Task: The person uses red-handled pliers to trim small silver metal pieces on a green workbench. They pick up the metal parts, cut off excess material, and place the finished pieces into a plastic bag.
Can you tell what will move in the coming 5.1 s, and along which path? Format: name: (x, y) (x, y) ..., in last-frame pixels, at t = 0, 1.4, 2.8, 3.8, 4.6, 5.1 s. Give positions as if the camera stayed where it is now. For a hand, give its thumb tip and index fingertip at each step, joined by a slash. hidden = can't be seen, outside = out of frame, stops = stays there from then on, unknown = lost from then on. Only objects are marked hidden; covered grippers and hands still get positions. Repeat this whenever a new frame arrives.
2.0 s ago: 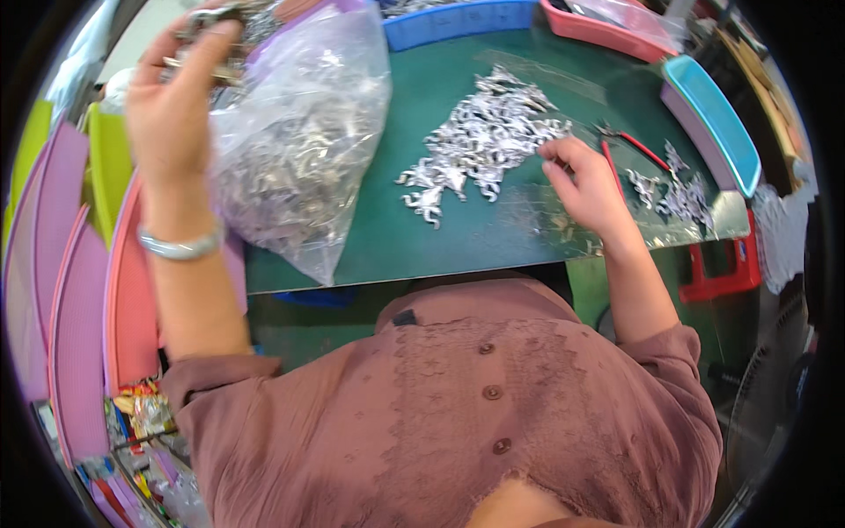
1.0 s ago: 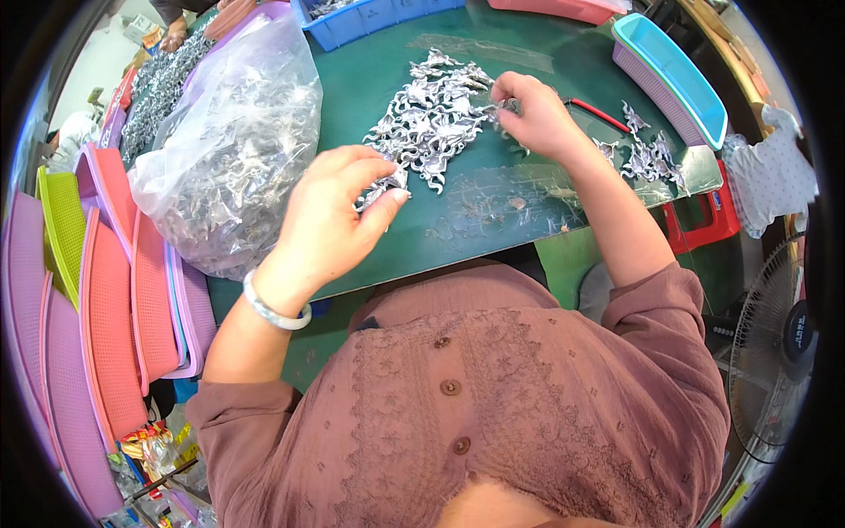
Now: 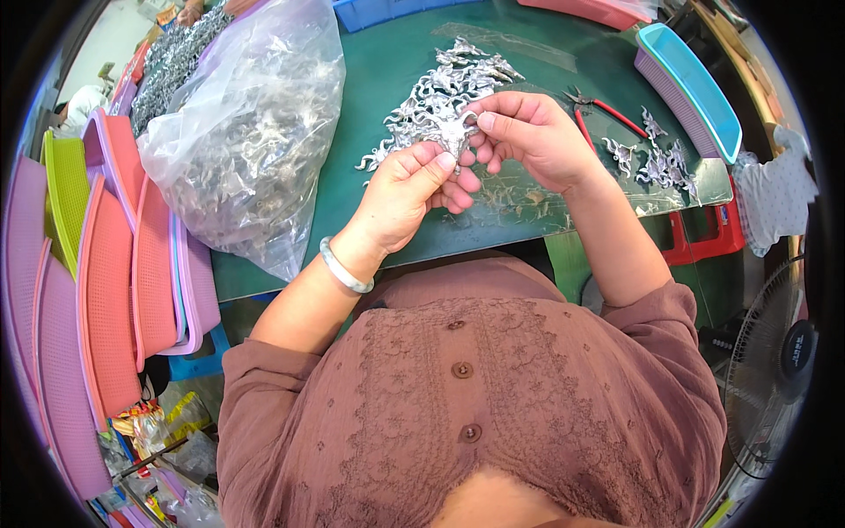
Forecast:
red-handled pliers: (594, 115) (584, 69) (457, 215) (458, 234) (451, 241) (349, 295)
silver bull-head pendant: (453, 135) (424, 183) (397, 216) (397, 243) (395, 255) (328, 308)
left hand: (449, 155)/(468, 162) (427, 184)/(438, 190) (411, 226)/(415, 228) (425, 249)/(414, 260) (418, 265)/(407, 276) (315, 312)/(335, 303)
right hand: (484, 117)/(463, 115) (582, 94)/(587, 67) (513, 227)/(488, 179) (503, 236)/(503, 216) (502, 234)/(491, 220) (415, 235)/(387, 217)

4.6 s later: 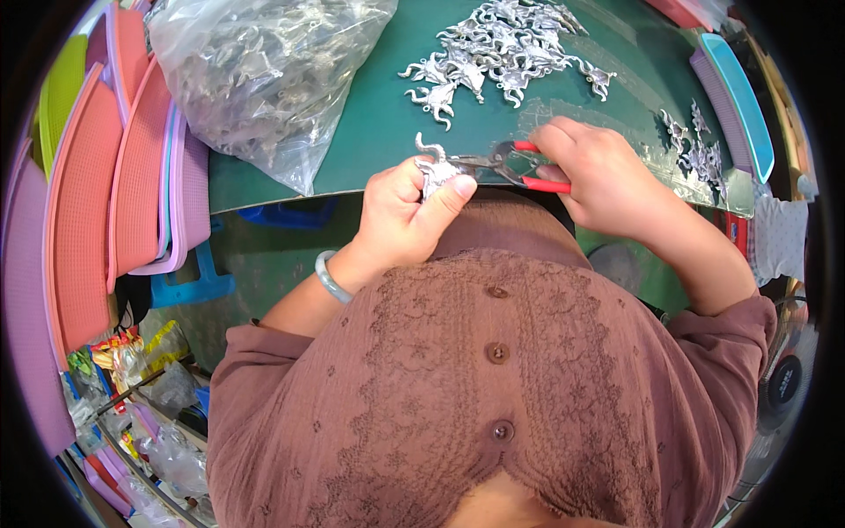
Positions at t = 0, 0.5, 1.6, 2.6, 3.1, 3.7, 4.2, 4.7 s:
red-handled pliers: (512, 162) (420, 170) (430, 205) (388, 220) (391, 217) (370, 230) (373, 238) (361, 252)
silver bull-head pendant: (437, 170) (351, 219) (354, 217) (320, 236) (326, 235) (323, 247) (321, 256) (314, 268)
left hand: (465, 185)/(446, 197) (333, 222)/(360, 213) (352, 223)/(366, 216) (322, 239)/(333, 236) (328, 238)/(339, 236) (325, 248)/(332, 260) (321, 257)/(326, 269) (317, 268)/(323, 278)
right hand: (555, 174)/(547, 155) (466, 151)/(441, 123) (450, 226)/(441, 201) (406, 240)/(417, 218) (424, 223)/(417, 216) (416, 229)/(400, 215) (408, 245)/(397, 236) (401, 255)/(389, 243)

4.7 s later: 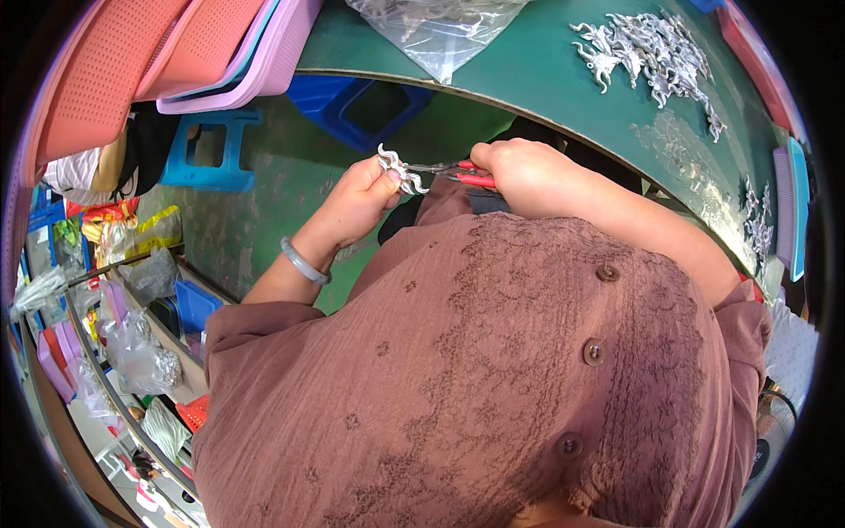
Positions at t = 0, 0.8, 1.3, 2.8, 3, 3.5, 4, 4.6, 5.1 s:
red-handled pliers: (458, 172) (443, 161) (449, 154) (452, 159) (451, 159) (459, 177) (452, 183) (448, 184) (449, 166)
silver bull-head pendant: (397, 170) (384, 158) (381, 158) (396, 161) (393, 162) (393, 180) (387, 188) (384, 190) (381, 177)
left hand: (401, 171)/(403, 184) (385, 162)/(391, 173) (378, 166)/(390, 137) (406, 168)/(408, 175) (408, 165)/(410, 170) (411, 176)/(405, 188) (407, 186)/(403, 197) (407, 187)/(399, 197) (410, 178)/(395, 178)
right hand: (502, 191)/(492, 174) (474, 185)/(479, 164) (473, 187)/(477, 163) (504, 176)/(490, 154) (504, 177)/(490, 154) (504, 199)/(494, 172) (478, 218)/(468, 189) (477, 215)/(469, 191) (478, 195)/(480, 164)

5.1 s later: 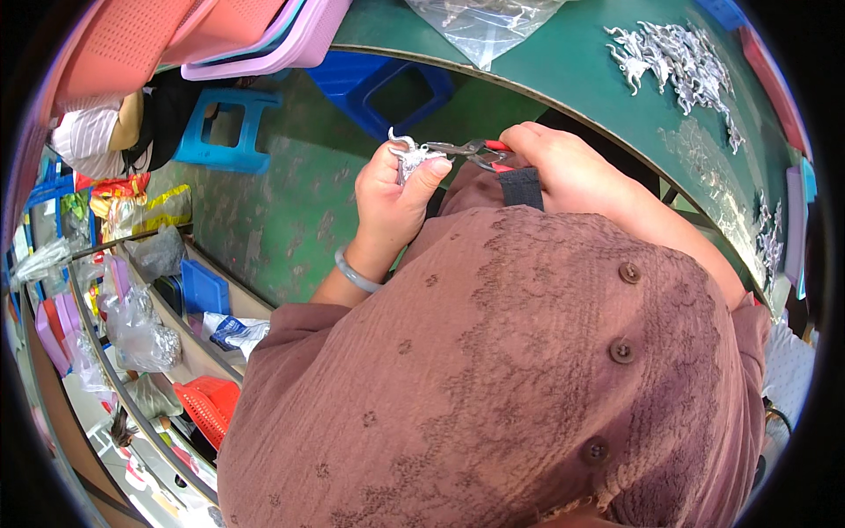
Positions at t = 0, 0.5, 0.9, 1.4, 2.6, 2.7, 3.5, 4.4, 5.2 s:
red-handled pliers: (481, 153) (480, 163) (482, 176) (485, 185) (545, 114) (547, 112) (745, 157) (749, 176) (749, 176)
silver bull-head pendant: (413, 157) (415, 164) (417, 178) (417, 186) (438, 121) (440, 116) (522, 97) (575, 65) (587, 41)
silver bull-head pendant: (632, 69) (632, 69) (632, 69) (632, 69) (632, 69) (632, 69) (632, 69) (630, 65) (647, 104)
left hand: (443, 160)/(427, 160) (443, 169)/(431, 170) (447, 183)/(433, 188) (447, 192)/(430, 197) (434, 130)/(452, 126) (437, 127)/(456, 123) (520, 91)/(533, 99) (584, 64)/(586, 60) (588, 46)/(596, 29)
right hand: (508, 184)/(511, 153) (514, 196)/(512, 166) (510, 215)/(491, 185) (510, 223)/(482, 199) (544, 162)/(539, 146) (545, 162)/(541, 145) (731, 175)/(753, 158) (636, 84)/(630, 71) (651, 108)/(638, 83)

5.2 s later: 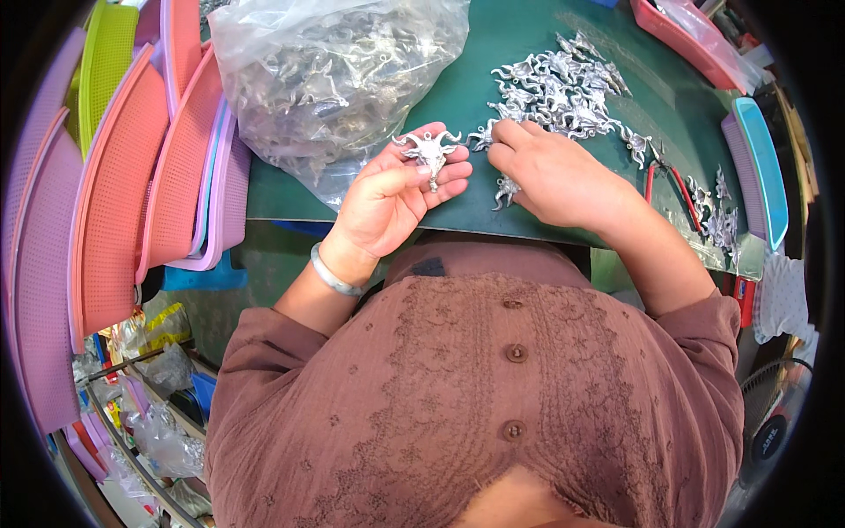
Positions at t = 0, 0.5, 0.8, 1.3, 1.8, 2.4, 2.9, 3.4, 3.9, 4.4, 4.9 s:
silver bull-head pendant: (430, 153) (450, 135) (462, 119) (479, 119) (468, 154) (476, 163) (443, 174) (447, 185) (471, 179) (480, 176) (481, 172)
silver bull-head pendant: (508, 185) (499, 148) (512, 138) (529, 127) (549, 124) (530, 135) (471, 167) (464, 178) (486, 172) (495, 176) (496, 173)
silver bull-head pendant: hidden hidden hidden hidden hidden hidden hidden (554, 138) (515, 143) stops
left hand: (426, 166)/(442, 128) (464, 151)/(462, 113) (483, 135)/(473, 100) (461, 107)/(486, 98) (455, 93)/(493, 108) (447, 85)/(525, 103) (430, 112)/(480, 118) (467, 142)/(482, 132) (487, 130)/(497, 129) (496, 136)/(502, 115) (493, 143)/(500, 118)
right hand: (524, 176)/(502, 159) (508, 157)/(502, 133) (531, 144)/(516, 123) (552, 133)/(533, 111) (568, 135)/(558, 115) (558, 150)/(551, 129) (560, 156)/(566, 138) (543, 150)/(549, 138) (541, 151)/(543, 136) (538, 171)/(535, 140) (563, 173)/(571, 140)

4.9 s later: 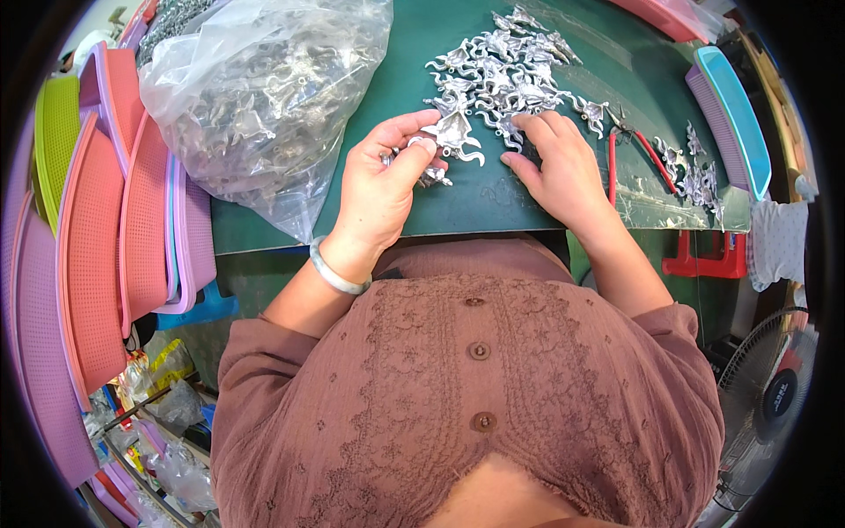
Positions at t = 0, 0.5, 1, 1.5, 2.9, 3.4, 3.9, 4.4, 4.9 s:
silver bull-head pendant: (422, 174) (424, 177) (427, 181) (427, 197) (425, 186) (423, 207) (424, 208) (424, 209) (389, 197)
silver bull-head pendant: (434, 174) (435, 176) (437, 183) (437, 199) (448, 209) (437, 202) (437, 203) (438, 203) (410, 196)
silver bull-head pendant: (452, 133) (453, 135) (451, 131) (448, 143) (454, 147) (453, 149) (452, 153) (455, 154) (412, 142)
left hand: (430, 143)/(435, 115) (431, 141)/(437, 122) (438, 151)/(436, 129) (439, 147)/(449, 124) (465, 167)/(454, 128) (436, 159)/(462, 146) (439, 162)/(462, 147) (440, 157)/(461, 149) (378, 115)/(429, 113)
right hand: (514, 158)/(517, 122) (499, 161)/(505, 137) (487, 151)/(485, 142) (483, 128)/(470, 132) (471, 128)/(457, 125) (476, 128)/(462, 118) unknown

